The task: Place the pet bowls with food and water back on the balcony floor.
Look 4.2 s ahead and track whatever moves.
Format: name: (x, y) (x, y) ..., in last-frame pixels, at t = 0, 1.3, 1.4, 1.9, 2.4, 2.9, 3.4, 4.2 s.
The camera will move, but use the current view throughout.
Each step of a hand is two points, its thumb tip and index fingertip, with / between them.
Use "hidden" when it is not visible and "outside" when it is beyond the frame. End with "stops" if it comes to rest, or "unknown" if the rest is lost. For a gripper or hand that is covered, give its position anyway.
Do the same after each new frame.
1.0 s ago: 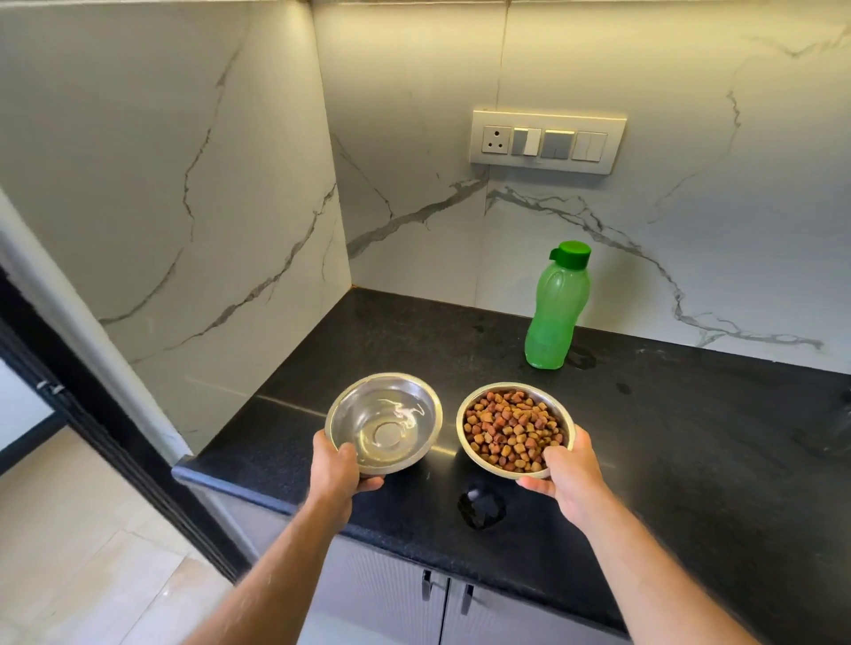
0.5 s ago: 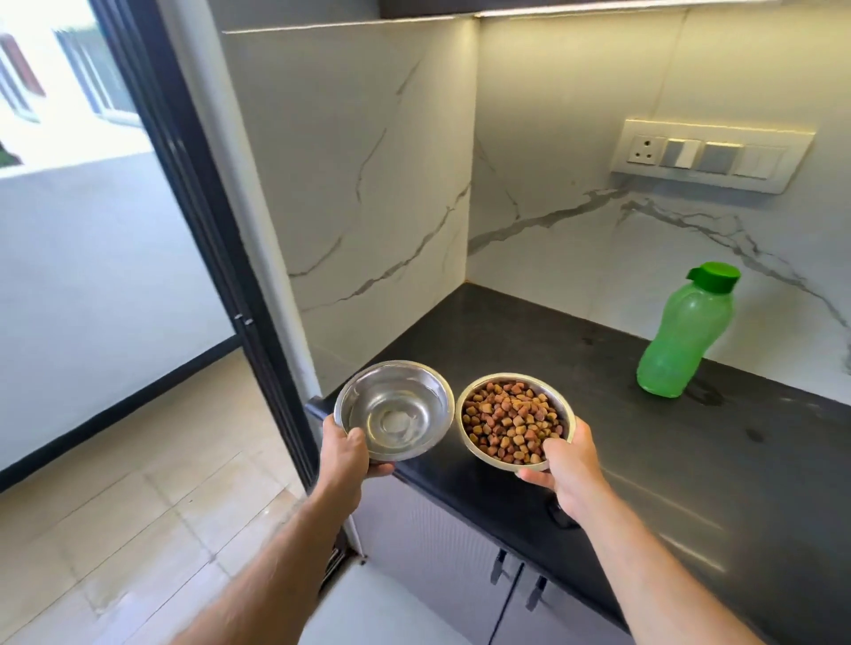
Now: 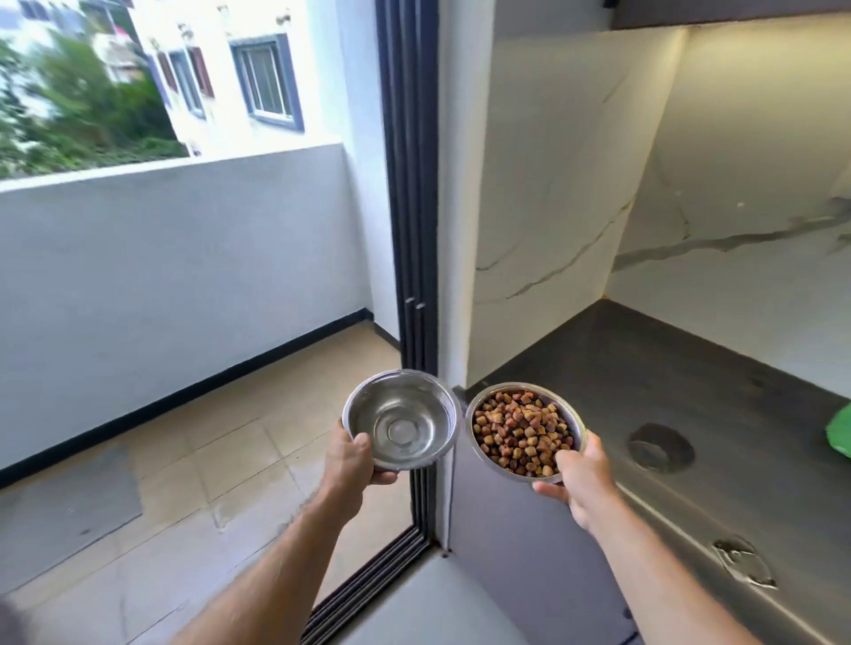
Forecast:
steel bowl of water: (402, 420) (155, 438) (152, 436) (164, 421) (204, 459) (241, 505) (256, 525) (260, 535)
steel bowl of kibble: (524, 432) (279, 395) (276, 392) (271, 389) (288, 431) (313, 476) (318, 493) (320, 495)
left hand: (361, 449)/(368, 420) (119, 477)/(114, 458) (118, 470)/(111, 456) (135, 448)/(131, 436) (187, 483)/(179, 470) (228, 524)/(220, 517) (244, 544)/(237, 536) (252, 553)/(242, 547)
right hand: (559, 461)/(567, 429) (309, 402)/(304, 387) (303, 398)/(298, 384) (291, 402)/(292, 384) (304, 442)/(308, 427) (328, 484)/(329, 469) (334, 498)/(333, 484) (335, 502)/(334, 486)

